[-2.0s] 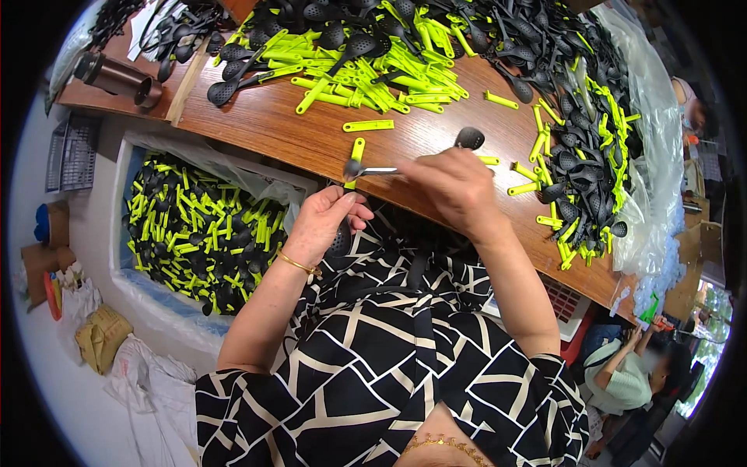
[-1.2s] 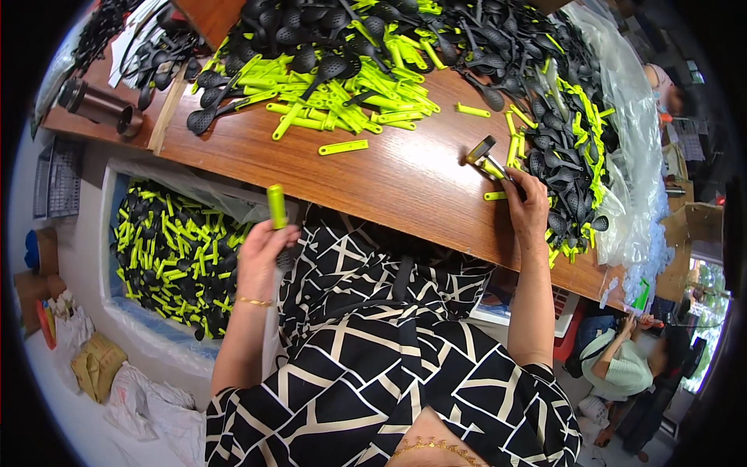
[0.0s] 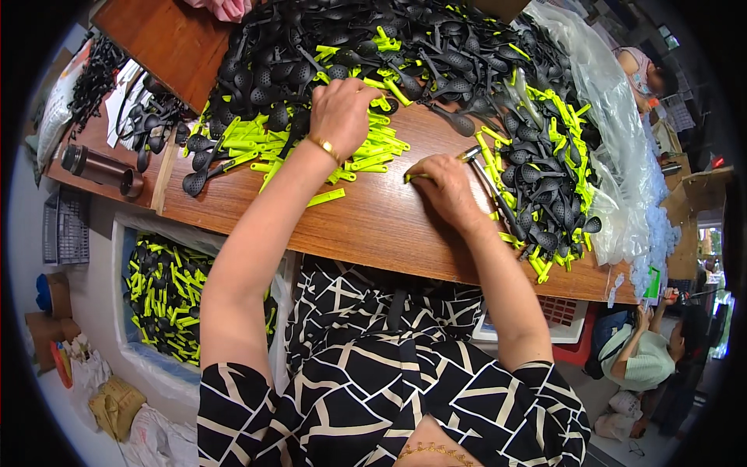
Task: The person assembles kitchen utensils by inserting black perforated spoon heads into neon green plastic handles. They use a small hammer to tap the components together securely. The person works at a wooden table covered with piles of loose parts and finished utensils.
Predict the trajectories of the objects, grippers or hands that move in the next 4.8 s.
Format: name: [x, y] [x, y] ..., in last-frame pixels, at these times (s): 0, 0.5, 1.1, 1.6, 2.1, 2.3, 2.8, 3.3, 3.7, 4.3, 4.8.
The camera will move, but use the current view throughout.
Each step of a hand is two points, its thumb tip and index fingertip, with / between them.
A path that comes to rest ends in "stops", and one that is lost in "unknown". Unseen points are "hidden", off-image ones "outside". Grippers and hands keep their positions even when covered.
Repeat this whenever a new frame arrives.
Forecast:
black perforated spoon: hidden [415, 89] [368, 168] [357, 217] [357, 227] [362, 231] [352, 286] [360, 277] stops
neon green handle half: [418, 176] [427, 171] [418, 175] [411, 211] [411, 214] [411, 214] [371, 260] [368, 252] [371, 246] stops
neon green handle cover: [324, 197] [324, 197] [324, 197] [324, 197] [324, 197] [324, 197] [324, 197] [316, 202] [371, 199] [369, 246] [373, 246]
left hand: [365, 104]/[377, 95] [417, 89]/[414, 82] [334, 176]/[340, 161] [365, 219]/[370, 213] [373, 226]/[378, 216] [372, 231]/[379, 217] [357, 273]/[368, 283] [364, 272]/[372, 274] [366, 273]/[373, 276] [366, 273]/[373, 274] [362, 269]/[369, 276]
right hand: [415, 182]/[413, 175] [421, 173]/[422, 166] [411, 175]/[405, 169] [409, 214]/[403, 202] [399, 222]/[404, 209] [397, 223]/[399, 208] [383, 269]/[368, 261] [322, 207]/[312, 194] [367, 208]/[360, 189] [369, 239]/[372, 224] [392, 240]/[393, 221]

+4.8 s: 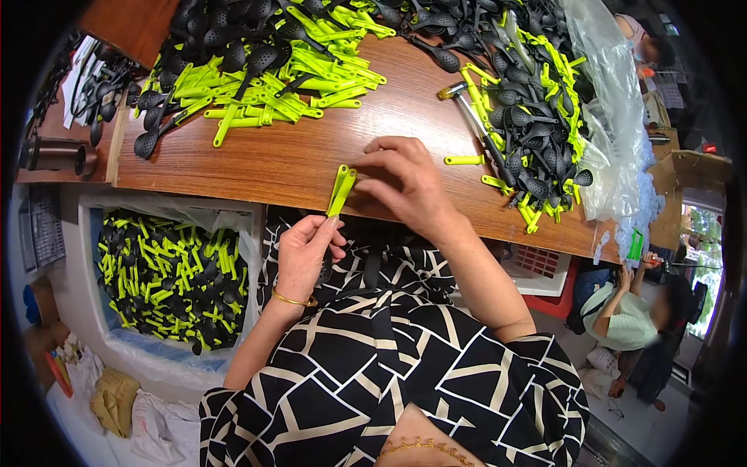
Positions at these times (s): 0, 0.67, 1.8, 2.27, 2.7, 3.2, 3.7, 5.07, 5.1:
small hammer: [476, 128] [476, 128] [472, 125] [466, 130] [399, 188] [400, 180] [405, 159] stops
black perforated spoon: hidden hidden hidden hidden [452, 126] [452, 126] [452, 126] [362, 164] [362, 164]
left hand: [332, 218]/[341, 226] [335, 218]/[342, 228] [334, 216]/[348, 228] [333, 220]/[343, 226] [340, 221]/[347, 223] [338, 221]/[339, 219] [171, 280]/[159, 287] [375, 168]/[376, 147] [375, 169]/[376, 148]
right hand: [365, 184]/[366, 161] [337, 210]/[332, 198] [479, 134]/[493, 122] [471, 158]/[474, 137] [419, 190]/[396, 177] [421, 190]/[401, 172] [458, 148]/[451, 134] [429, 131]/[424, 118] [412, 148]/[405, 135]

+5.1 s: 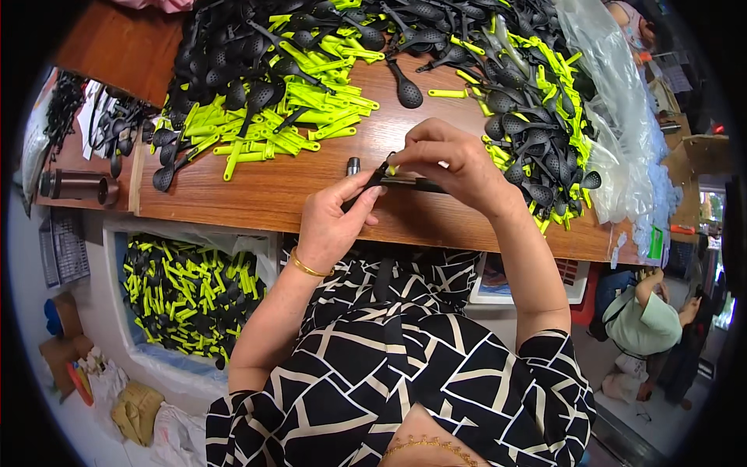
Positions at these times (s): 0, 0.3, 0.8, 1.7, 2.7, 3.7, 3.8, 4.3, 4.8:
small hammer: [406, 182] [406, 182] [406, 182] [406, 182] [406, 182] [406, 182] [403, 174] [350, 212] [357, 206]
black perforated spoon: [365, 188] [359, 201] [339, 255] [323, 252] stops
neon green handle half: [403, 168] [396, 179] [359, 223] [324, 213] stops
neon green handle cover: hidden hidden hidden [363, 99] [326, 199] [326, 209] stops
left hand: [375, 193]/[377, 172] [369, 200]/[370, 178] [333, 241]/[351, 241] [323, 242]/[335, 241] [326, 240]/[337, 240] [324, 236]/[337, 239] [325, 234]/[338, 239] [327, 239]/[337, 242] [324, 238]/[331, 238]
right hand: [409, 171]/[400, 159] [397, 182]/[386, 169] [369, 231]/[347, 227] [376, 107]/[363, 99] [328, 212]/[314, 175] [366, 200]/[362, 160] [420, 181]/[419, 158] [393, 203]/[372, 198] [392, 202]/[380, 193]

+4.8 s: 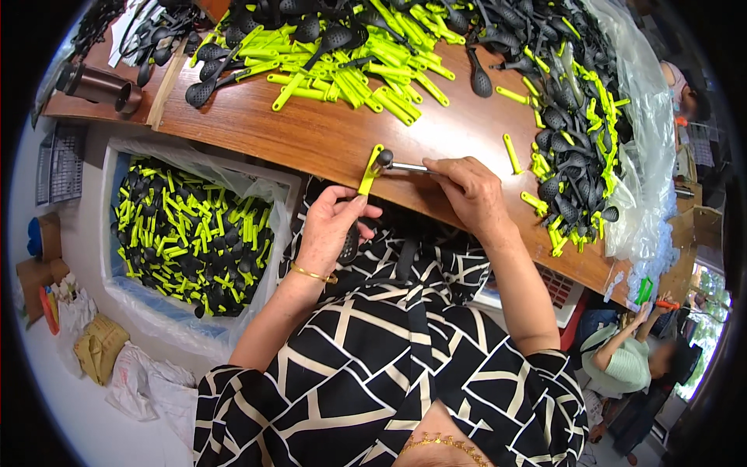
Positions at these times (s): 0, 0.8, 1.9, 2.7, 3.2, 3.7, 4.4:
small hammer: [425, 168] [514, 161] stops
black perforated spoon: [479, 75] [472, 67] [391, 143] [392, 160] [372, 219] [366, 211] [366, 212]
neon green handle half: hidden hidden [435, 101] [431, 143] [403, 190] [380, 174] [380, 175]
left hand: [362, 196]/[366, 198] [231, 228]/[213, 219] [394, 146]/[402, 132] [399, 160]/[405, 137] [375, 212]/[387, 218] [374, 201]/[380, 208] [373, 202]/[380, 208]
right hand: [439, 177]/[432, 165] [464, 80]/[474, 62] [446, 112]/[445, 103] [438, 146]/[436, 133] [412, 201]/[396, 189] [401, 122]/[399, 111] [461, 98]/[461, 91]

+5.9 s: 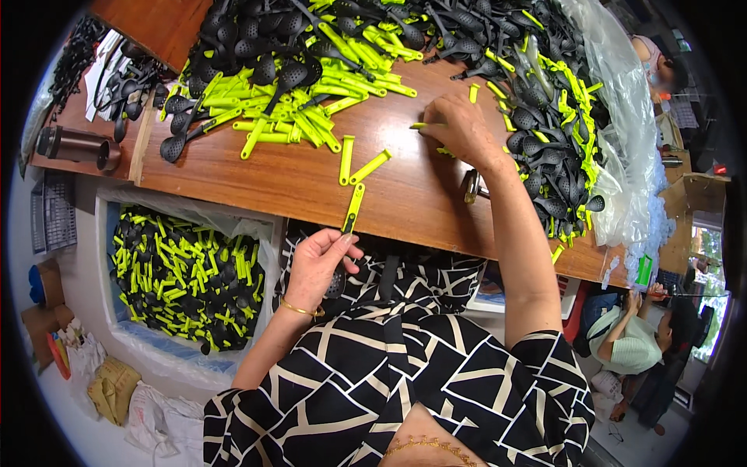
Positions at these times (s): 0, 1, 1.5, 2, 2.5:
small hammer: [495, 196] [495, 196] [500, 195] [387, 235] [410, 224]
neon green handle cover: [425, 126] [353, 206] [350, 206] [358, 204] [361, 207]
right hand: [426, 131]/[431, 122] [360, 216]/[352, 201] [482, 191]/[489, 183] [410, 222]/[384, 208] [419, 217]/[405, 194]

